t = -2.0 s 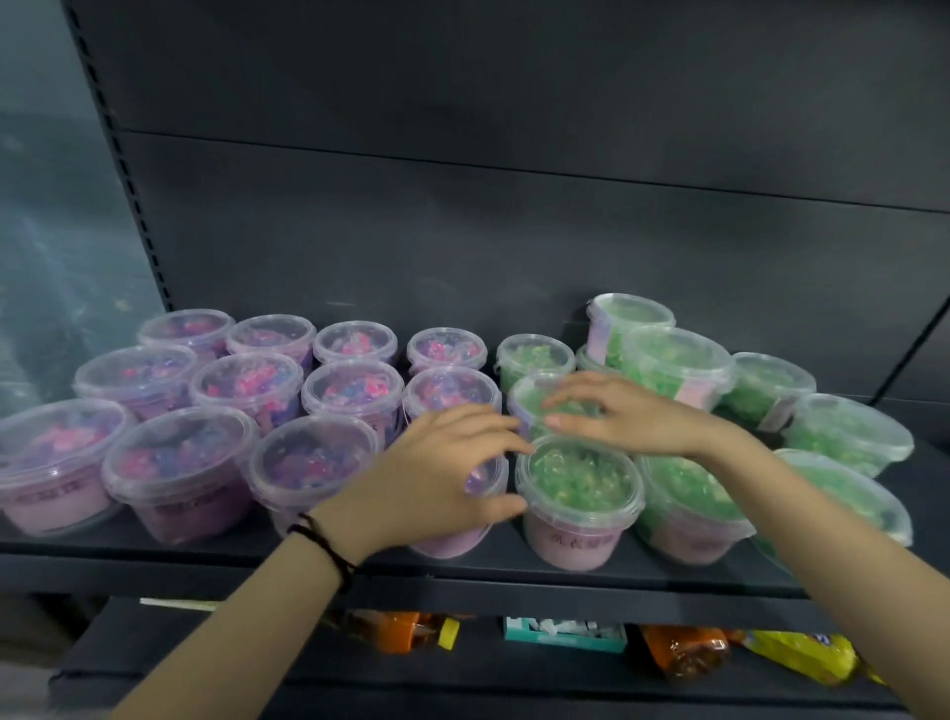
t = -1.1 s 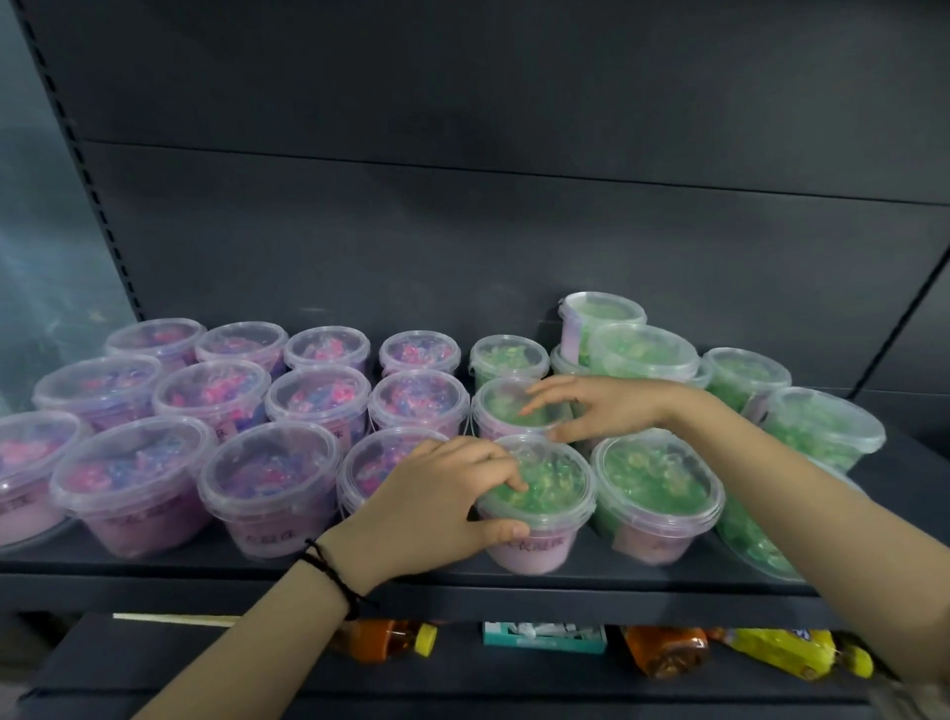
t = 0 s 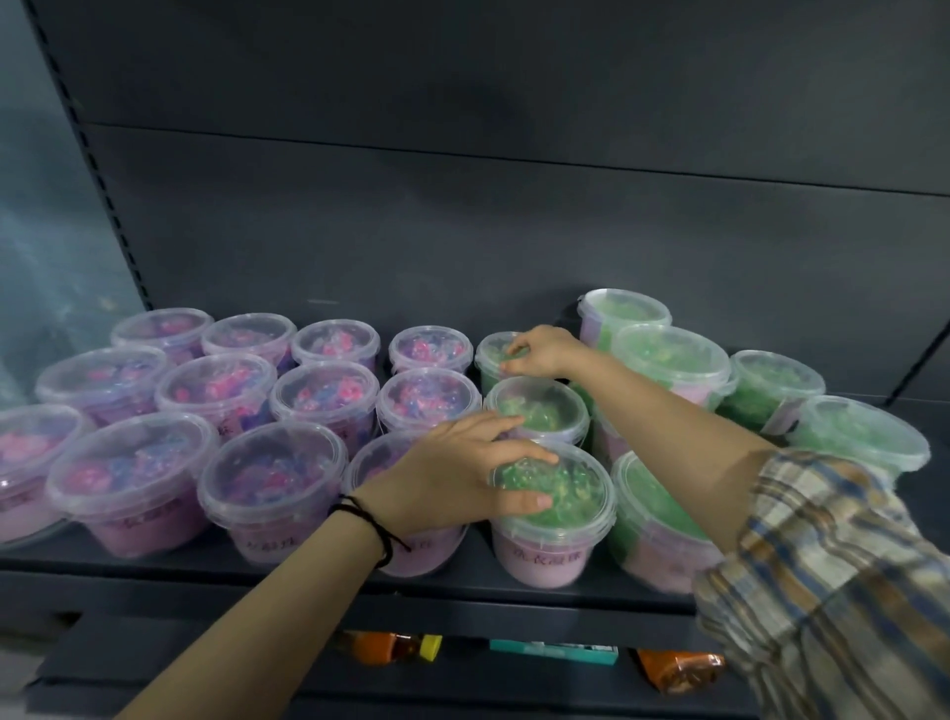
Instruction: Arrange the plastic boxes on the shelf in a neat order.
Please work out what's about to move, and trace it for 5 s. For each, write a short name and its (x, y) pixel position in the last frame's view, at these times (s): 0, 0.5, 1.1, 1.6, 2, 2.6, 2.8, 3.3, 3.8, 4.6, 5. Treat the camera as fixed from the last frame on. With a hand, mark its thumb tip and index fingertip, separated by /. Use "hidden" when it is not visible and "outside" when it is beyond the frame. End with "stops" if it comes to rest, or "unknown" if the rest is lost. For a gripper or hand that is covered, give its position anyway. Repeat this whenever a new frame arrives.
clear tub of green pods: (668, 527) (670, 524) (712, 534) (707, 538) (712, 537) (707, 530) (703, 529) (684, 526) (684, 526) (684, 526) (692, 532)
clear tub of green pods: (669, 368) (669, 368) (669, 368) (669, 368) (672, 383) (705, 387) (688, 386) (792, 394) (775, 435) (793, 436) (793, 436)
clear tub of green pods: (623, 434) (623, 434) (623, 434) (623, 434) (623, 434) (623, 434) (623, 434) (623, 434) (624, 418) (638, 419) (646, 419)
left hand: (546, 497)/(560, 453) (569, 511)/(566, 447) (618, 544)/(612, 465) (628, 544)/(612, 463) (689, 518)/(651, 455) (754, 556)/(694, 493) (768, 560)/(699, 493) (693, 448)/(682, 411) (662, 435)/(659, 416) (658, 443)/(632, 413) (793, 530)/(729, 460)
right hand: (500, 364)/(501, 354) (615, 497)/(601, 450) (656, 540)/(619, 463) (694, 559)/(646, 476) (687, 384)/(667, 316) (686, 387)/(679, 350) (667, 381)/(655, 331) (760, 386)/(752, 333) (738, 442)/(719, 394) (698, 439)/(670, 415) (903, 577)/(795, 489)

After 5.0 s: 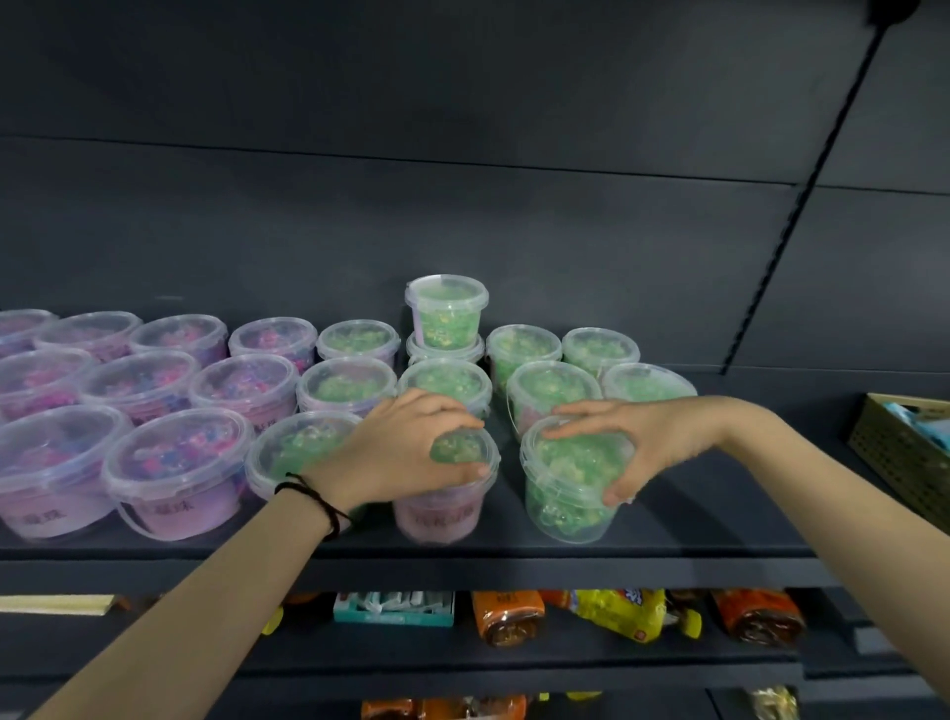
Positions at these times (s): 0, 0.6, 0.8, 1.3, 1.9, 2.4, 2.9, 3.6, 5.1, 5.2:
clear tub of green pods: (576, 481) (562, 479) stops
clear tub of green pods: (447, 312) (447, 312) (447, 312) (447, 312) (447, 312) (447, 312) (447, 312) (447, 312) (687, 446) (681, 469)
clear tub of green pods: (647, 392) (647, 392) (647, 392) (647, 409) (643, 414) (623, 409) (633, 400) stops
left hand: (489, 466)/(487, 416) (494, 478)/(494, 419) (523, 487)/(537, 416) (571, 508)/(541, 448) (569, 497)/(543, 456) (569, 494)/(541, 452) (569, 490)/(556, 442) (430, 319)/(422, 281) (606, 486)/(573, 420) (606, 487)/(570, 420)
right hand: (604, 505)/(541, 438) (573, 508)/(567, 422) (538, 501)/(572, 437) (638, 428)/(631, 410) (657, 421)/(650, 403) (617, 409)/(618, 389) (566, 464)/(548, 422) (529, 411)/(519, 372) (732, 473)/(690, 388) (729, 491)/(683, 409)

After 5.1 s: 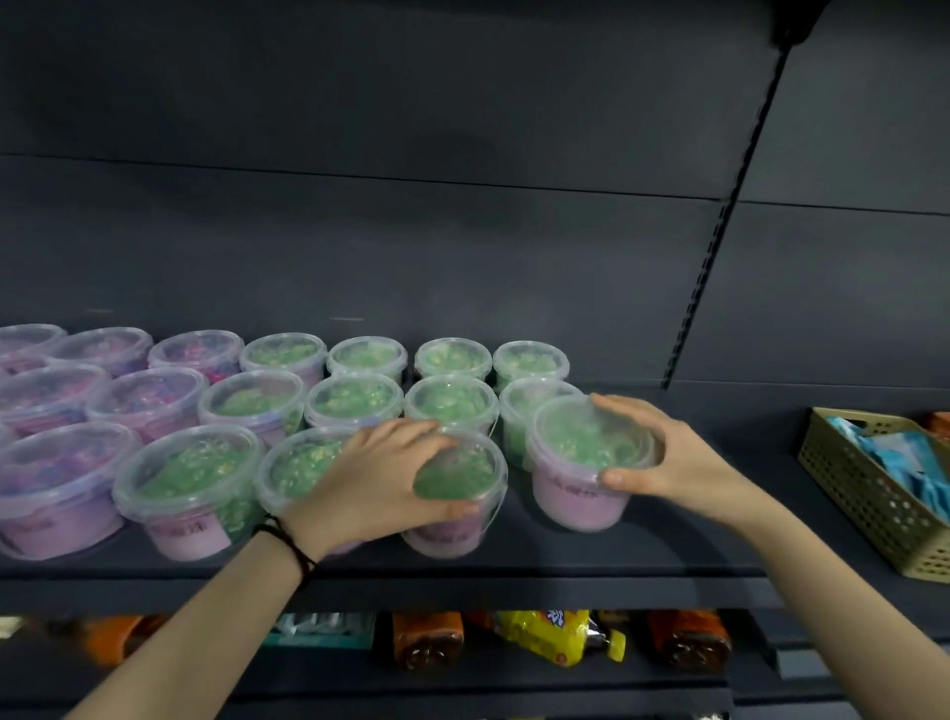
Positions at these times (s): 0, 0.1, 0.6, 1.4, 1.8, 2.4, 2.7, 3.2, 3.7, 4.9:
clear tub of green pods: (588, 462) (586, 486) (561, 493) (569, 510) stops
left hand: (478, 504)/(467, 436) (477, 505)/(465, 436) (482, 494)/(467, 441) (542, 468)/(539, 413) (540, 472)/(537, 415) (428, 414)/(421, 385) (399, 431)/(407, 393) (396, 431)/(403, 385) (344, 435)/(356, 389) (307, 422)/(324, 377)
right hand: (600, 490)/(583, 403) (601, 509)/(579, 424) (576, 517)/(563, 443) (523, 369)/(525, 358) (499, 359)/(529, 350) (411, 369)/(445, 353) (469, 374)/(433, 356) (430, 374)/(431, 356) (360, 369)/(350, 351) (319, 349)/(366, 330)

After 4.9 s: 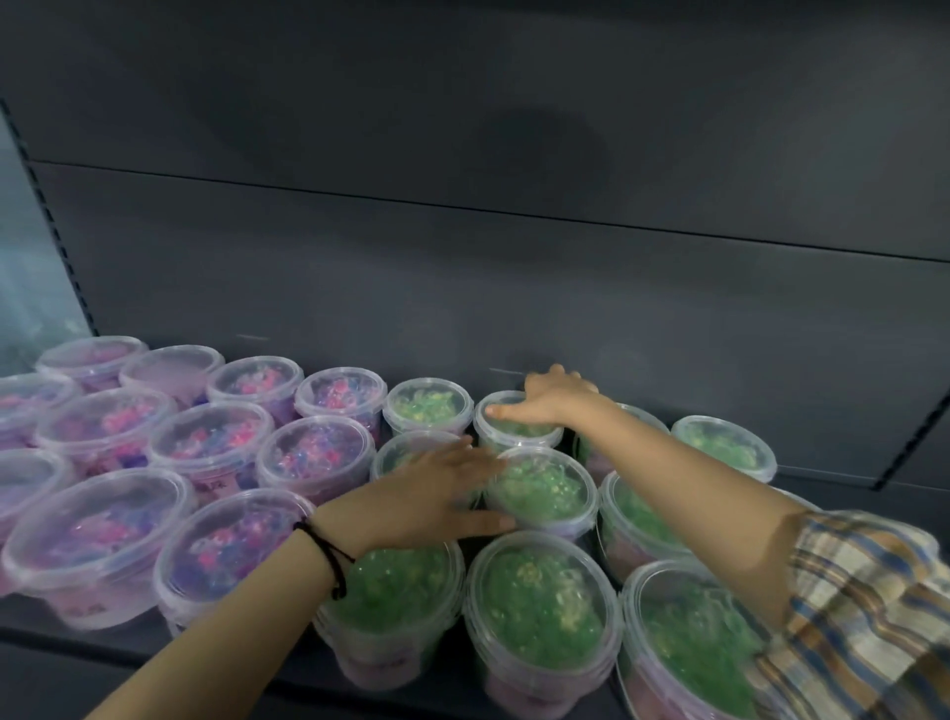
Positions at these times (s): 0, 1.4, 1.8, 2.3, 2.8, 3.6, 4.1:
clear tub of green pods: (542, 624) (542, 624) (542, 624) (542, 624) (542, 624) (532, 647) (535, 653)
left hand: (514, 527)/(512, 456) (417, 532)/(427, 451) (417, 515)/(425, 440) (376, 434)/(360, 397) (393, 498)/(409, 452) (427, 664)/(431, 569) (415, 668)/(412, 565)
right hand: (487, 409)/(527, 385) (482, 424)/(526, 398) (484, 423)/(526, 400) (499, 437)/(522, 400) (508, 474)/(506, 451) (512, 688)/(499, 597) outside/(575, 639)

